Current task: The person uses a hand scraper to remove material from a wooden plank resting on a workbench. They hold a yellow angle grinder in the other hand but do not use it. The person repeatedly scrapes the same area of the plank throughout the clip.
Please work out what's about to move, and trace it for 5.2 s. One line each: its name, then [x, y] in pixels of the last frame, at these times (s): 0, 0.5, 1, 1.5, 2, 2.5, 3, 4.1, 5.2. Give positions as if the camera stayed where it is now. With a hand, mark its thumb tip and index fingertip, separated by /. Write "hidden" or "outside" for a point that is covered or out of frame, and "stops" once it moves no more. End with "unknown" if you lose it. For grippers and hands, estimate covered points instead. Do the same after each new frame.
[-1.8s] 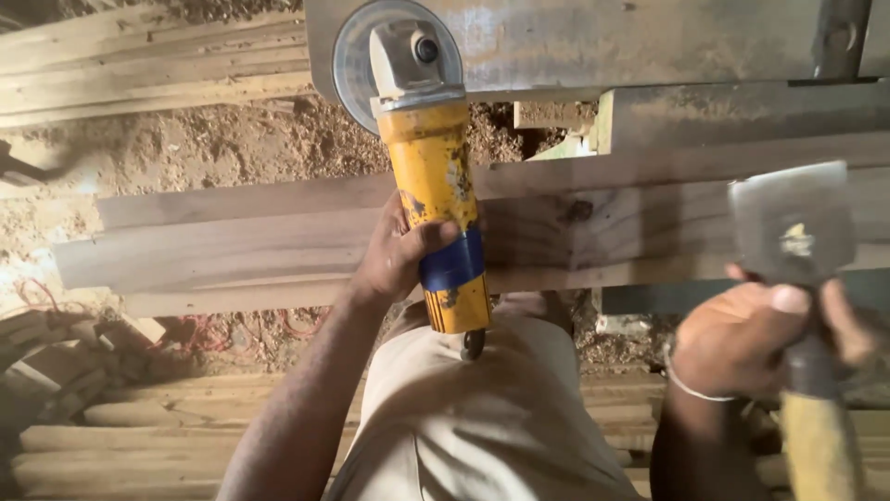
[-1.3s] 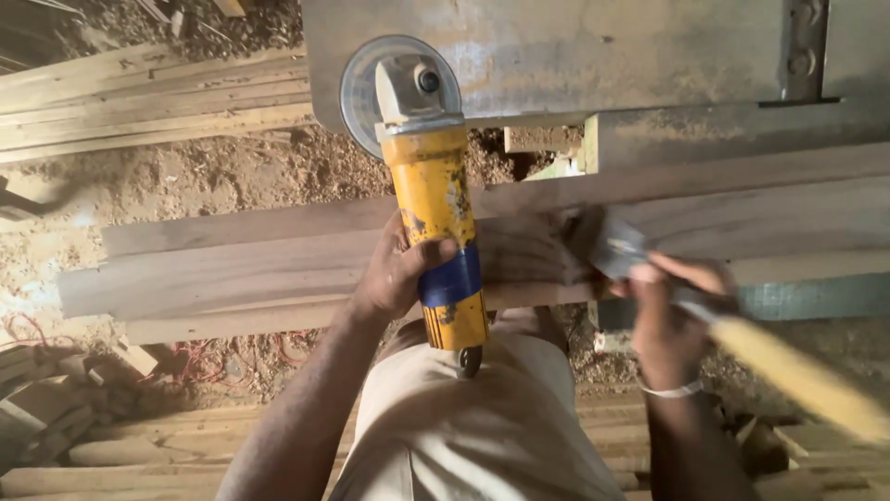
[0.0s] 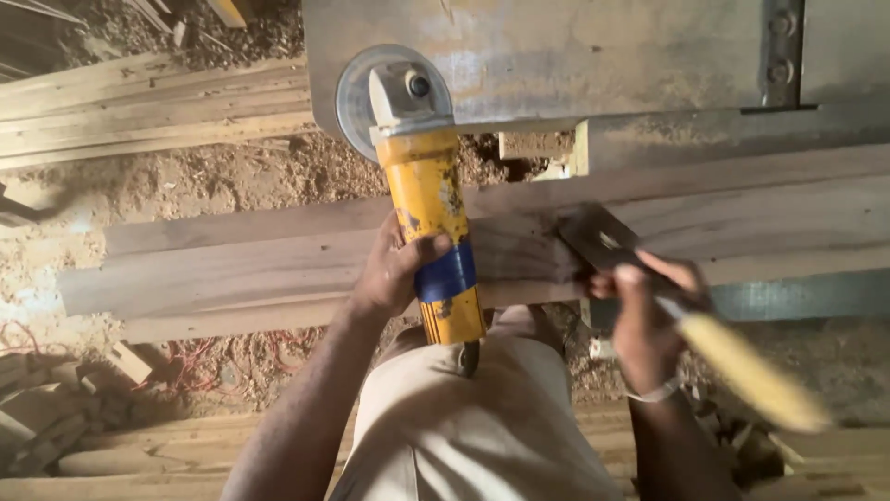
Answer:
wide-bladed scraper with wooden handle: [679, 315] [742, 369] [636, 345] [705, 352] [641, 338] [693, 360] [623, 338] [627, 341] [657, 349]
right hand: [657, 270]/[664, 258] [701, 319]/[729, 307] [615, 288]/[632, 281] [679, 297]/[686, 274] [626, 299]/[627, 268] [701, 299]/[643, 305] [604, 287]/[609, 266] [586, 285]/[596, 264] [622, 293]/[628, 264]

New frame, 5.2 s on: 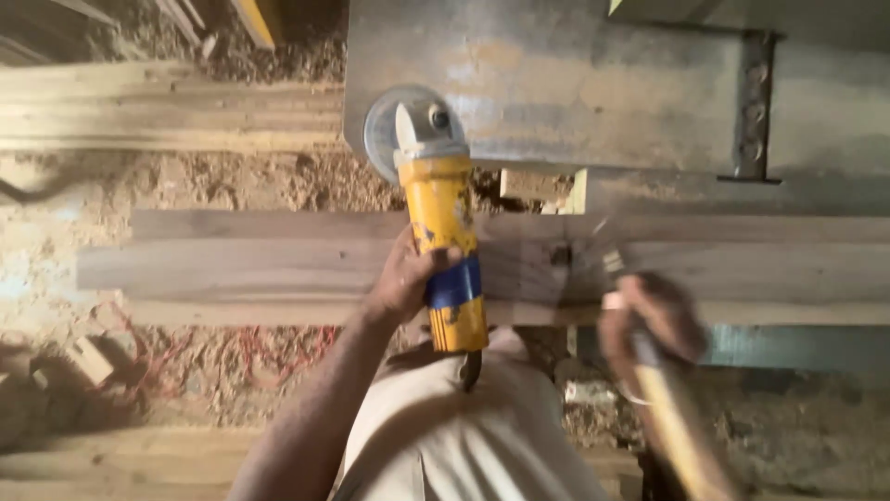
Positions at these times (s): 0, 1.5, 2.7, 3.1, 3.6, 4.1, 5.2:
wide-bladed scraper with wooden handle: [645, 359] [734, 396] [704, 359] [701, 345] [638, 369] [726, 409] [720, 410]
left hand: [453, 246]/[453, 214] [455, 246]/[453, 216] [458, 262]/[468, 239] [456, 261]/[472, 237] [448, 259]/[472, 235] [437, 260]/[462, 241] [437, 265]/[468, 254]
right hand: [617, 308]/[625, 282] [649, 299]/[666, 286] [675, 327]/[703, 318] [670, 334]/[692, 318] [647, 342]/[664, 320] [644, 357]/[647, 348] [620, 355]/[640, 352]

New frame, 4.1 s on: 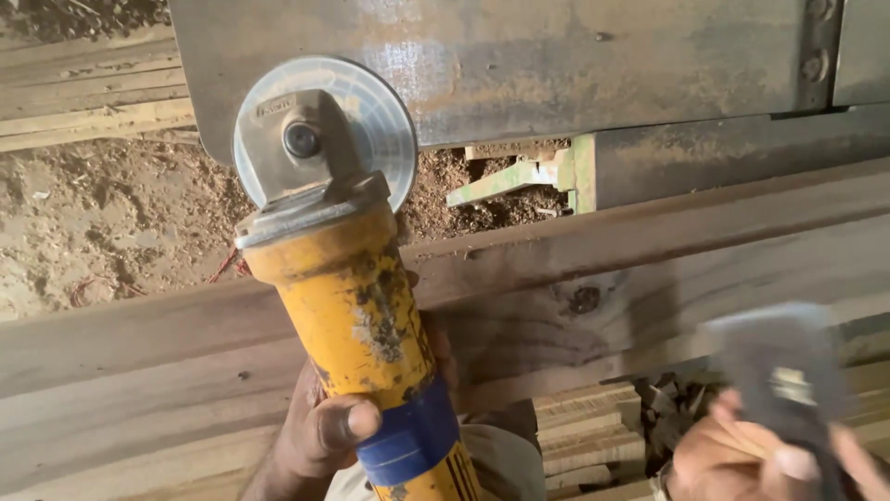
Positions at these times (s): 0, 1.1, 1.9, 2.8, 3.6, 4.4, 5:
wide-bladed scraper with wooden handle: [809, 452] [814, 472] [701, 429] [779, 422] [722, 412] [691, 435] [719, 444]
left hand: [364, 418]/[415, 303] [367, 422]/[428, 325] [363, 412]/[419, 314] [354, 408]/[402, 295] stops
right hand: [686, 381]/[684, 359] [658, 390]/[681, 378] [657, 384]/[682, 364] [695, 401]/[680, 361] [715, 392]/[706, 368] [713, 415]/[718, 379] [726, 419]/[729, 382]

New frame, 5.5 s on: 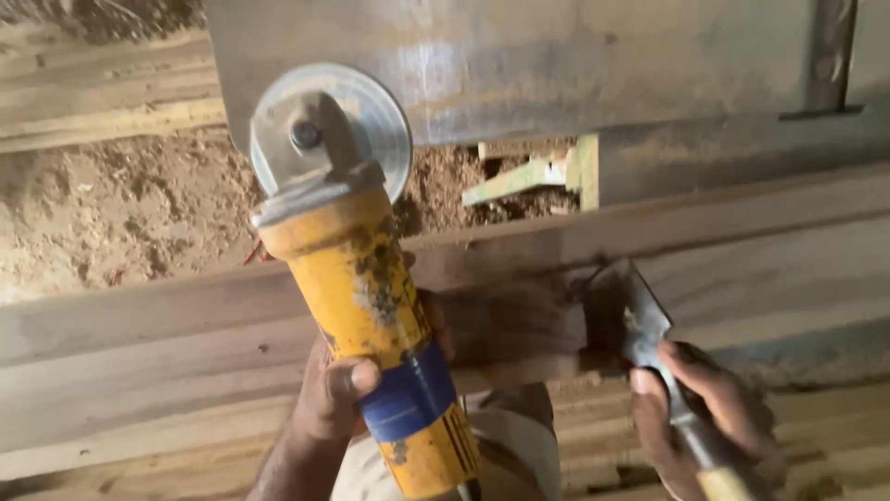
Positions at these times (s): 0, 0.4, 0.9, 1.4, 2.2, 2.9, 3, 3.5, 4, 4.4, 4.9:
yellow angle grinder with blue tape: [352, 281] [350, 286] [348, 277] [340, 274] [334, 265] [343, 269] [349, 278] [344, 272] [350, 319] [335, 279] [319, 304]
wide-bladed scraper with wooden handle: [684, 417] [752, 442] [679, 415] [681, 417] [845, 458] [675, 427] [671, 421] [764, 391] [741, 347] [748, 386] [712, 494]
left hand: [372, 372]/[417, 279] [363, 374]/[410, 282] [362, 371]/[411, 283] [357, 367]/[402, 268] [351, 363]/[402, 271] [361, 354]/[400, 262] [364, 356]/[404, 265] [361, 359]/[401, 258] [385, 325]/[400, 252] [352, 351]/[375, 254] [312, 352]/[383, 286]
right hand: [700, 398]/[711, 363] [758, 409]/[760, 369] [716, 395]/[725, 360] [711, 394]/[721, 360] [723, 392]/[730, 357] [715, 388]/[724, 356] [749, 384]/[753, 350] [755, 352]/[768, 326] [740, 330]/[745, 312] [718, 370]/[719, 343] [658, 407]/[687, 377]

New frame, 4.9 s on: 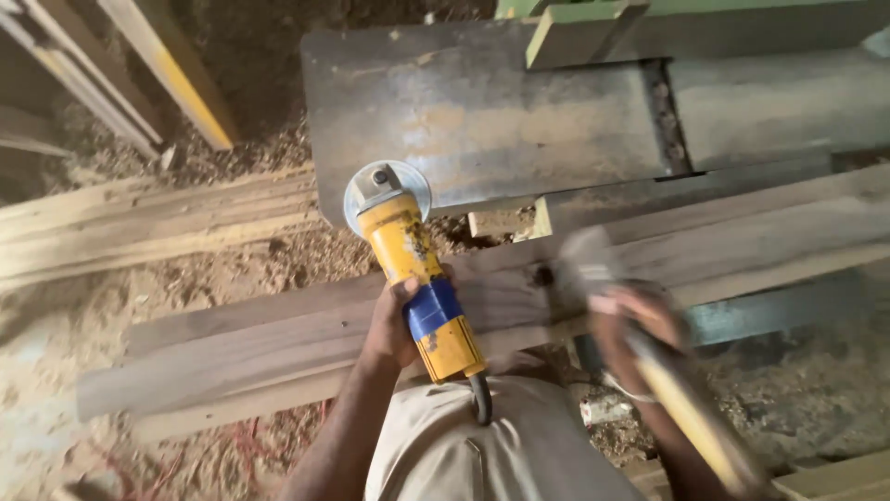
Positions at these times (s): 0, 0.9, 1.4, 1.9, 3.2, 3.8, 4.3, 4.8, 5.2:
yellow angle grinder with blue tape: [410, 267] [419, 253] [520, 242] [491, 252] [574, 253] [574, 246] [577, 250] [584, 254] [573, 252]
wide-bladed scraper with wooden handle: [647, 355] outside [856, 263] [889, 269] [864, 297] [815, 303] [871, 320] [852, 307] outside
left hand: [413, 283]/[441, 265] [433, 276]/[429, 236] [557, 283]/[517, 232] [517, 287]/[491, 252] [590, 290]/[568, 257] [589, 285]/[565, 249] [592, 288]/[570, 256] [599, 292]/[579, 261] [589, 293]/[567, 260]
right hand: [607, 310]/[619, 290] [847, 279]/[856, 275] [827, 223]/[844, 218] [865, 229]/[853, 230] [841, 260]/[843, 254] [792, 253]/[781, 272] [836, 269]/[818, 270] [820, 272]/[829, 258] [876, 282]/[850, 260]

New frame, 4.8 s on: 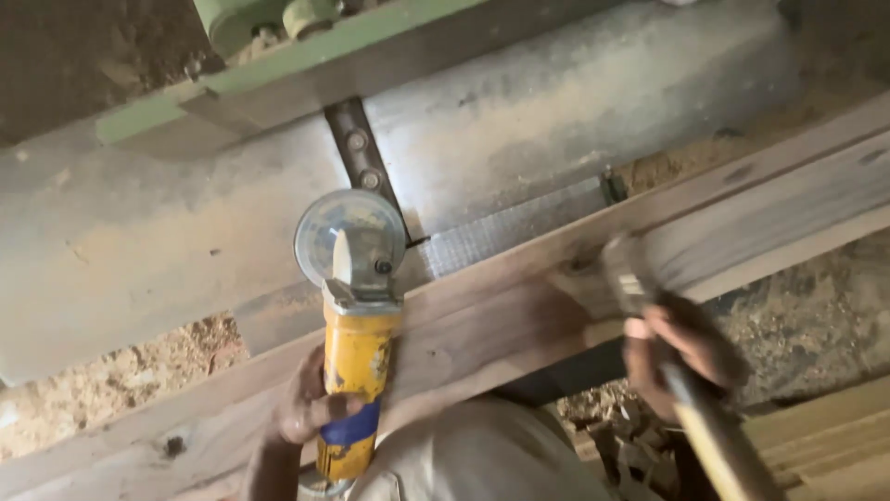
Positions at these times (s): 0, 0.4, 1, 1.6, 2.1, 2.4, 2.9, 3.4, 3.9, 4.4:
wide-bladed scraper with wooden handle: [676, 383] [728, 399] [763, 364] [658, 339] [668, 329] [723, 384] [715, 433] [658, 388] [668, 404] [695, 396]
left hand: [357, 406]/[368, 348] [353, 404]/[362, 345] [342, 404]/[352, 345] [341, 406]/[349, 345] [350, 406]/[359, 346] [360, 411]/[371, 350] stops
right hand: [645, 328]/[655, 309] [699, 352]/[669, 318] [695, 312]/[688, 289] [630, 309]/[643, 283] [616, 288]/[629, 270] [688, 328]/[722, 312] [688, 352]/[657, 340] [663, 325]/[658, 309] [623, 325]/[622, 307] [692, 339]/[668, 357]

